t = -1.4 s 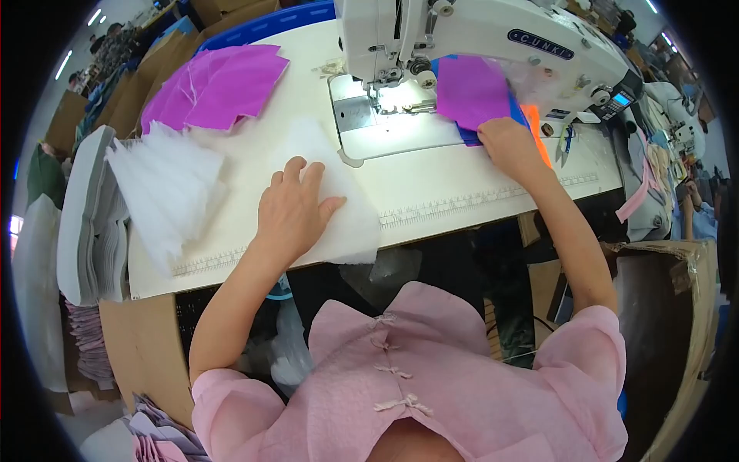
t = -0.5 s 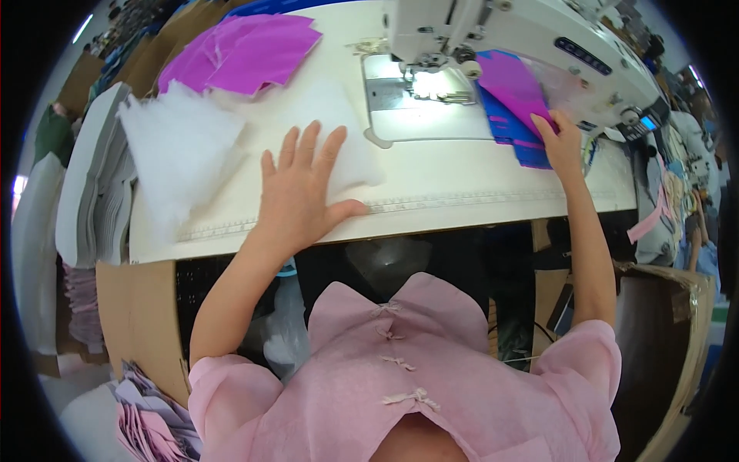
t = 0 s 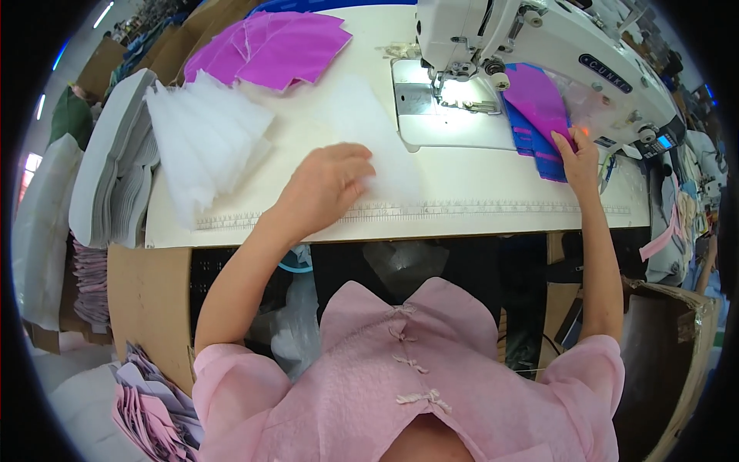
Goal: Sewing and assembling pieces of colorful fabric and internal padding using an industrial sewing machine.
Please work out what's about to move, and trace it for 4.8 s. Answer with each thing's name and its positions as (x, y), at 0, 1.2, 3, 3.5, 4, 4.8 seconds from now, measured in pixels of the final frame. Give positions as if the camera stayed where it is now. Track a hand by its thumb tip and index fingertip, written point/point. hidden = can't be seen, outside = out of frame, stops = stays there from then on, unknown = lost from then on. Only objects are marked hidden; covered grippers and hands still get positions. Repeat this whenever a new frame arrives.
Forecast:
white padding sheet: (369, 144) (358, 166) (412, 196) (407, 206) (401, 202) (401, 202)
magenta mesh fabric panel: (538, 102) (540, 113) (540, 115) (539, 107) (538, 111) (501, 171)
left hand: (365, 179)/(360, 169) (352, 174)/(359, 158) (421, 191)/(417, 150) (413, 173)/(405, 138) (410, 167)/(404, 135) (408, 169)/(403, 134)
right hand: (554, 134)/(559, 134) (545, 169)/(549, 137) (410, 159)/(437, 107) (537, 161)/(539, 144) (547, 171)/(540, 148) (485, 274)/(488, 205)

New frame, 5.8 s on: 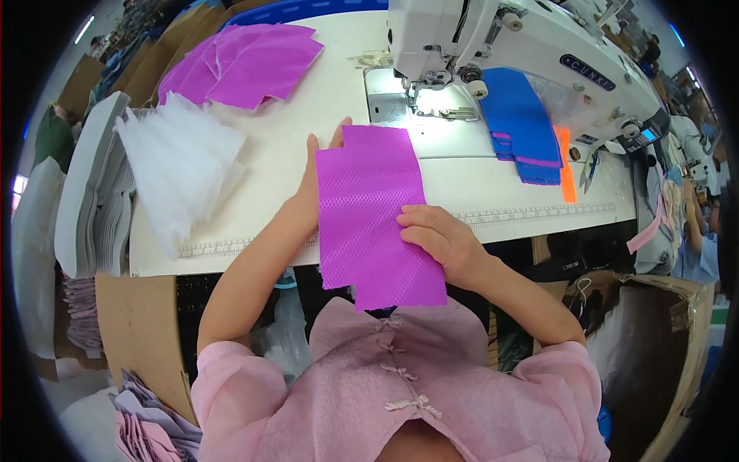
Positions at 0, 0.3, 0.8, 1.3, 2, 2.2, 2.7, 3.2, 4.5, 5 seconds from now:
magenta mesh fabric panel: (374, 215) (376, 206) (379, 210) (378, 200) (372, 202) (370, 203) (379, 194) (381, 192) (389, 180) (401, 186)
left hand: (377, 194)/(377, 149) (344, 76)/(374, 127) (387, 134)/(379, 130) (382, 126)/(373, 126) (387, 126)/(380, 127) (389, 123)/(387, 118) (404, 136)/(399, 119) (406, 137)/(401, 120) (411, 272)/(417, 238) (397, 244)/(399, 235)
right hand: (412, 253)/(405, 233) (410, 253)/(401, 237) (408, 254)/(398, 241) (404, 254)/(394, 237) (409, 197)/(408, 151) (408, 195)/(409, 151) (416, 176)/(415, 139) (417, 174)/(416, 139) (421, 146)/(415, 117) (450, 253)/(452, 244)

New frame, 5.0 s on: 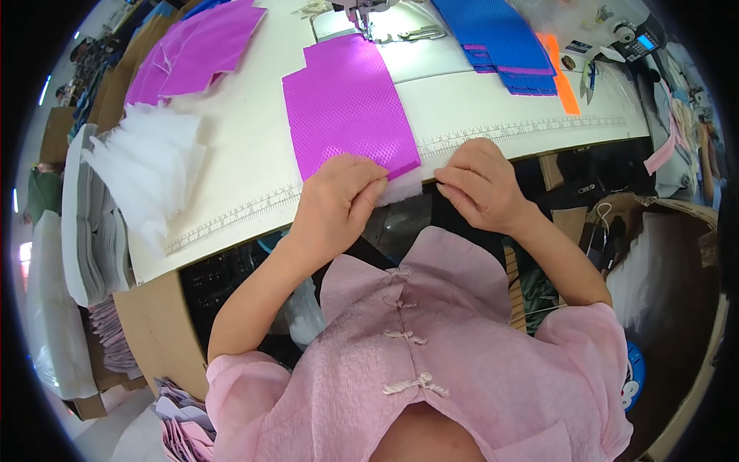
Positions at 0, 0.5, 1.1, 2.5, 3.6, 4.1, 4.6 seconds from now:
left hand: (378, 184)/(379, 174) (378, 203)/(391, 184) (395, 203)/(399, 186) (344, 128)/(347, 112) (312, 106)/(284, 94) (306, 98)/(276, 83) (309, 98)/(286, 87)
right hand: (443, 186)/(441, 174) (430, 194)/(422, 184) (430, 189)/(426, 184) (422, 206)/(429, 200) (431, 197)/(428, 189) stops

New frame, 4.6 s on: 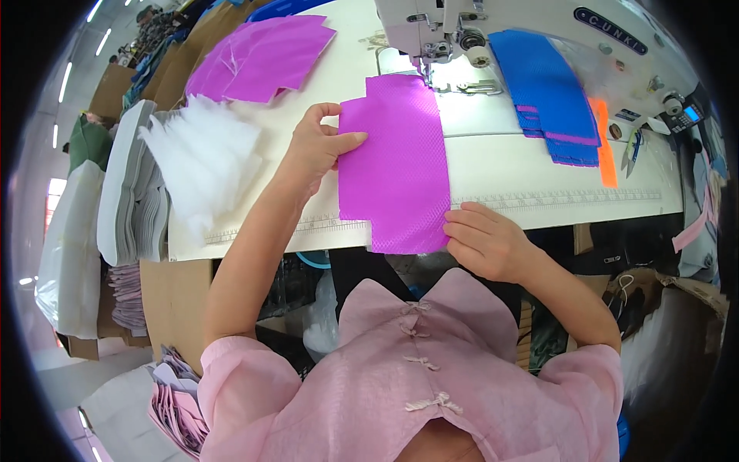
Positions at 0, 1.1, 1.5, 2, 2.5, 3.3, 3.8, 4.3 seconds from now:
magenta mesh fabric panel: (395, 162) (392, 160) (400, 164) (400, 165) (398, 133) stops
left hand: (364, 132)/(345, 114) (354, 140)/(345, 116) (418, 138)/(414, 109) (443, 158)/(436, 127) (434, 126)/(429, 106) (421, 201)/(434, 187) (420, 204)/(439, 188) (428, 205)/(438, 188)
right hand: (459, 252)/(457, 242) (449, 246)/(453, 243) (455, 244)/(455, 241) (459, 248)/(461, 241) (459, 211)/(454, 199) (462, 238)/(455, 203) (471, 239)/(457, 206) (469, 249)/(455, 194)

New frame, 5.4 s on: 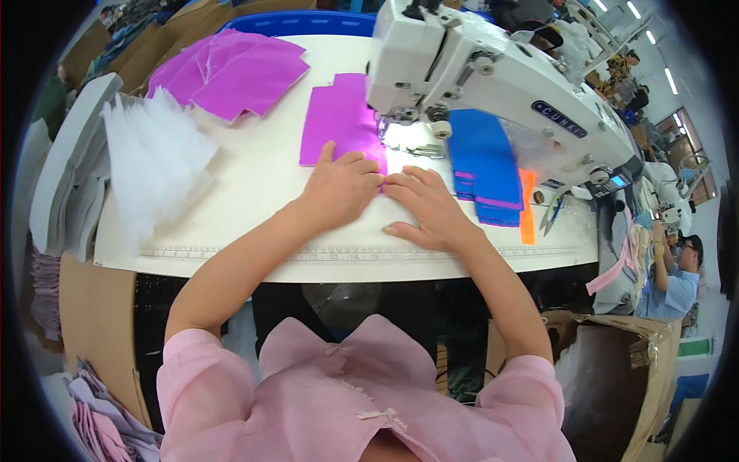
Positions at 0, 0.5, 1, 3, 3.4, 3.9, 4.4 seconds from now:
magenta mesh fabric panel: (343, 127) (349, 92) (326, 86) (317, 223) (318, 223) (321, 223) (334, 197)
left hand: (372, 191)/(374, 180) (371, 150)/(374, 139) (352, 133)/(352, 132) (335, 203)/(333, 156) (336, 207)/(340, 170) (355, 212)/(354, 170) (370, 190)/(368, 155)
right hand: (387, 228)/(388, 190) (378, 182)/(387, 148) (375, 182)/(384, 166) (368, 234)/(362, 199) (362, 228)/(361, 188) (366, 232)/(367, 192) (378, 214)/(381, 176)

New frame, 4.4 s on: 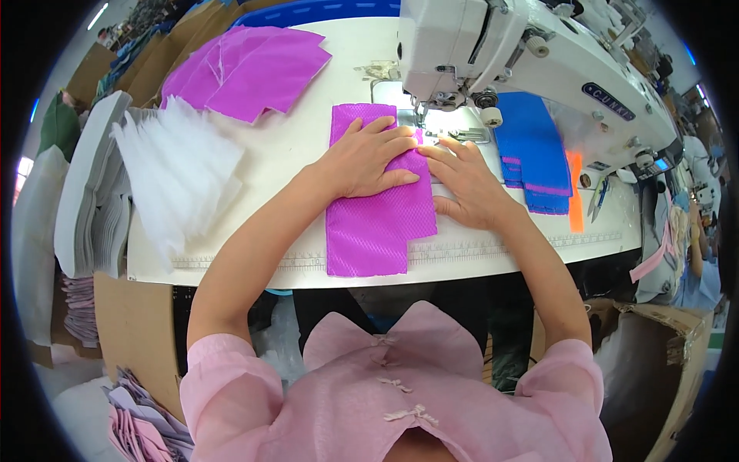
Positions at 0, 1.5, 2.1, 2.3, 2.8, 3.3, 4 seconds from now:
magenta mesh fabric panel: (376, 191) (380, 181) (380, 172) stops
left hand: (415, 181)/(409, 143) (414, 169)/(411, 132) (405, 234)/(416, 212) (404, 232)/(413, 211) (403, 232)/(412, 211) (402, 230)/(413, 208) (402, 237)/(417, 212)
right hand: (425, 206)/(425, 165) (436, 188)/(432, 158) (440, 212)/(433, 179) (439, 226)/(434, 189) (439, 259)/(429, 221) (437, 264)/(429, 224) (433, 267)/(432, 222)

